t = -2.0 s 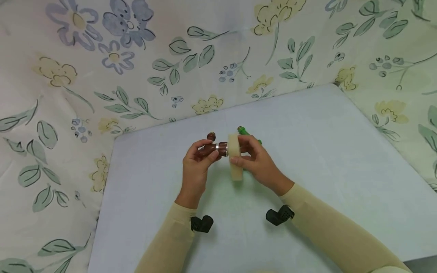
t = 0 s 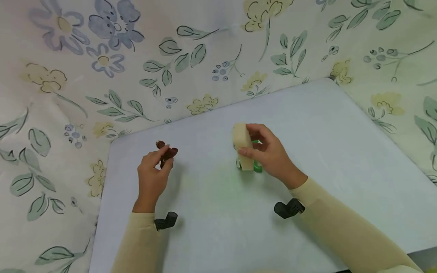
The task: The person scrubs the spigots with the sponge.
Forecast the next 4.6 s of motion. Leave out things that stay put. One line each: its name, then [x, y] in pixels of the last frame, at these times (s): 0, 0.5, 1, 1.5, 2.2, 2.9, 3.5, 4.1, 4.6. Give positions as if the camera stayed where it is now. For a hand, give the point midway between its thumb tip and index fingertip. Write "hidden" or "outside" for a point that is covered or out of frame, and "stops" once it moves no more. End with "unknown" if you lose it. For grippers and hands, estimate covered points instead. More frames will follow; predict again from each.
cream sponge: [243, 146] [244, 146] [246, 146] [255, 144] [269, 141] [265, 144] [248, 156] stops
brown spigot: [167, 152] [165, 171] [166, 174] [162, 176] stops
green spigot: [251, 166] [251, 166] [251, 166] [251, 166] [252, 161] [249, 160] [232, 151] [234, 157] [232, 156]
left hand: [169, 153] [167, 174] [167, 173] [195, 149] [243, 156] [245, 159] [230, 148] [230, 153] [228, 152]
right hand: [241, 139] [243, 140] [244, 139] [253, 136] [269, 133] [264, 137] [245, 149] stops

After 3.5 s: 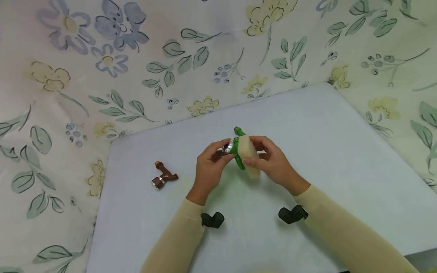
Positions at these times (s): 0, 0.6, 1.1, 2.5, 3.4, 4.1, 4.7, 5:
cream sponge: [249, 156] [248, 155] [248, 156] [246, 158] [242, 165] [245, 159] [242, 164] [241, 162]
right hand: [246, 150] [245, 147] [244, 150] [242, 152] [239, 158] [242, 152] [239, 158] [239, 157]

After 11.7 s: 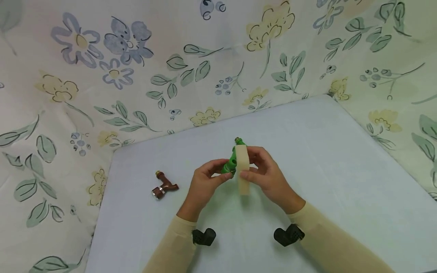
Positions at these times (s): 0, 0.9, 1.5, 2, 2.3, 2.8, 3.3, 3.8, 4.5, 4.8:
cream sponge: [243, 168] [246, 160] [244, 166] [238, 171] [242, 168] [249, 161] [242, 170] [240, 169] [247, 163] [242, 171]
left hand: [229, 168] [232, 174] [233, 173] [230, 171] [231, 173] stops
right hand: [242, 163] [244, 155] [241, 159] [236, 166] [238, 162] [246, 154] [239, 164] [237, 164] [245, 157] [238, 165]

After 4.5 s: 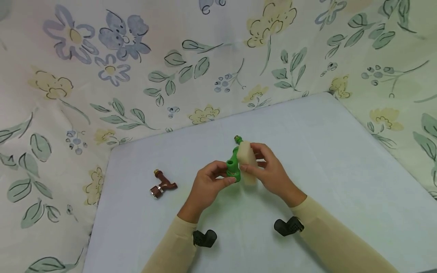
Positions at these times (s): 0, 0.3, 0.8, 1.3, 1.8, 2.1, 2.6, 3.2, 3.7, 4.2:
cream sponge: [247, 162] [242, 171] [239, 174] [242, 177] [243, 177] [239, 177] [239, 178] [241, 178] [236, 179] [241, 171]
green spigot: [233, 165] [229, 163] [225, 156] [228, 160] [229, 160] [223, 157] [225, 159] [228, 159] [224, 156] [231, 164]
left hand: [233, 175] [231, 173] [228, 166] [229, 170] [228, 171] [224, 166] [226, 167] [225, 168] [224, 165] [227, 171]
right hand: [245, 156] [238, 165] [236, 168] [238, 167] [238, 167] [237, 169] [236, 169] [237, 167] [233, 172] [239, 163]

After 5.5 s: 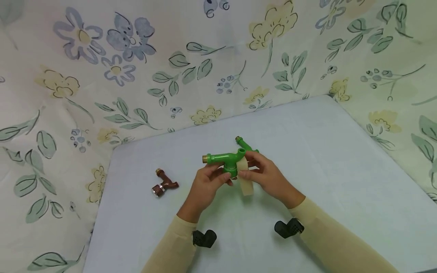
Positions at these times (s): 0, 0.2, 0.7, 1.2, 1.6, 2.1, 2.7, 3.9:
cream sponge: [245, 176] [244, 175] [238, 177] [235, 172] [234, 169] [237, 166] [234, 169] [234, 172]
green spigot: [228, 161] [228, 159] [219, 154] [214, 157] stops
left hand: [230, 168] [231, 168] [220, 162] [218, 158] [215, 158] stops

